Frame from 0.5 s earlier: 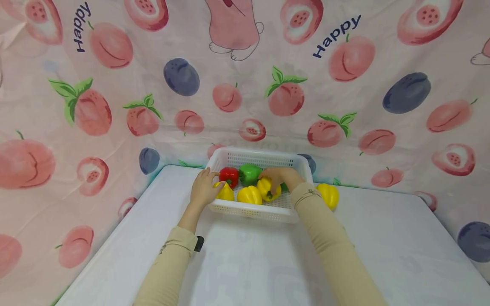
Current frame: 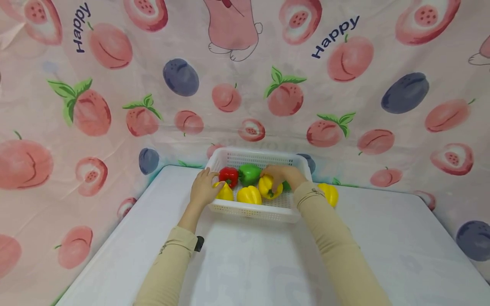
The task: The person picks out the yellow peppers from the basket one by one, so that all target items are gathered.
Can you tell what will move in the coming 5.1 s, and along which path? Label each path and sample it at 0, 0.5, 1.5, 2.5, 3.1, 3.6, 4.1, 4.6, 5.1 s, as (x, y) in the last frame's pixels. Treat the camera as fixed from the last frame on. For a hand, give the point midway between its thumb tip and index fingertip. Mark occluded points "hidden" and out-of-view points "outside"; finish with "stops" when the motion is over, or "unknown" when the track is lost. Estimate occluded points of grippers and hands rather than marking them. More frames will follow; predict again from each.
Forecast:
yellow bell pepper: (269, 187) (272, 184) (279, 178) (289, 173) (302, 171) (318, 175) (328, 175) (340, 181) (349, 184)
right hand: (268, 184) (272, 180) (282, 177) (293, 172) (304, 169) (319, 174) (328, 173) (338, 178) (348, 182)

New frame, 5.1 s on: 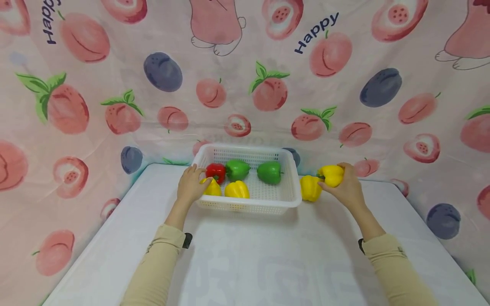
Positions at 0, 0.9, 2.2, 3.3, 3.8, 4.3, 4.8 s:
yellow bell pepper: (332, 176) (339, 182) (342, 184) (332, 190) stops
right hand: (331, 173) (341, 175) (346, 175) (340, 179) unknown

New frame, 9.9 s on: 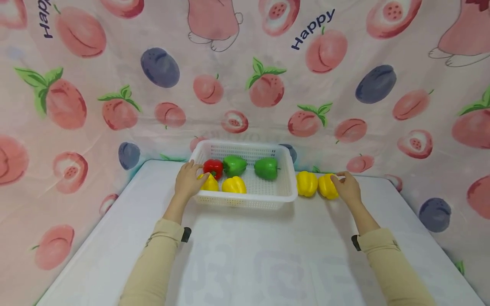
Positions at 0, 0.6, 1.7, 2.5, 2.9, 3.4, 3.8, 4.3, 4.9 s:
right hand: (336, 175) (332, 175) (303, 173) (279, 171) (268, 174) (254, 176) (249, 177) (242, 175) (237, 174)

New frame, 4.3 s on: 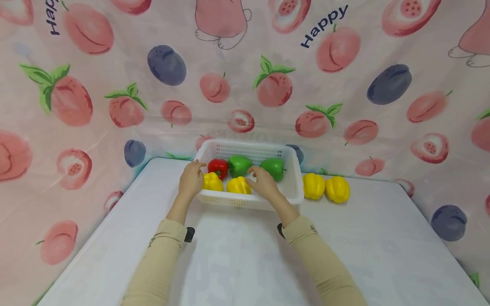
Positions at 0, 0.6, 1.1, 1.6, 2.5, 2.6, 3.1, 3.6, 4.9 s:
yellow bell pepper: (239, 187) (239, 187) (239, 187) (238, 187) (238, 186) (238, 187) (239, 182) (240, 179) (245, 168)
right hand: (248, 176) (242, 175) (240, 176) (236, 180) (236, 185) (236, 186) (237, 180) (239, 175) (244, 165)

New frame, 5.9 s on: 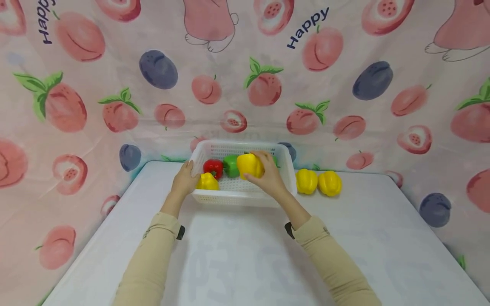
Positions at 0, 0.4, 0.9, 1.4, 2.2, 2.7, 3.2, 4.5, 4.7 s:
yellow bell pepper: (250, 166) (255, 170) (263, 173) (269, 174) (281, 183) (289, 189) (297, 194) (310, 197) (311, 198)
right hand: (249, 163) (254, 167) (261, 171) (268, 171) (280, 181) (288, 187) (297, 193) (311, 195) (310, 197)

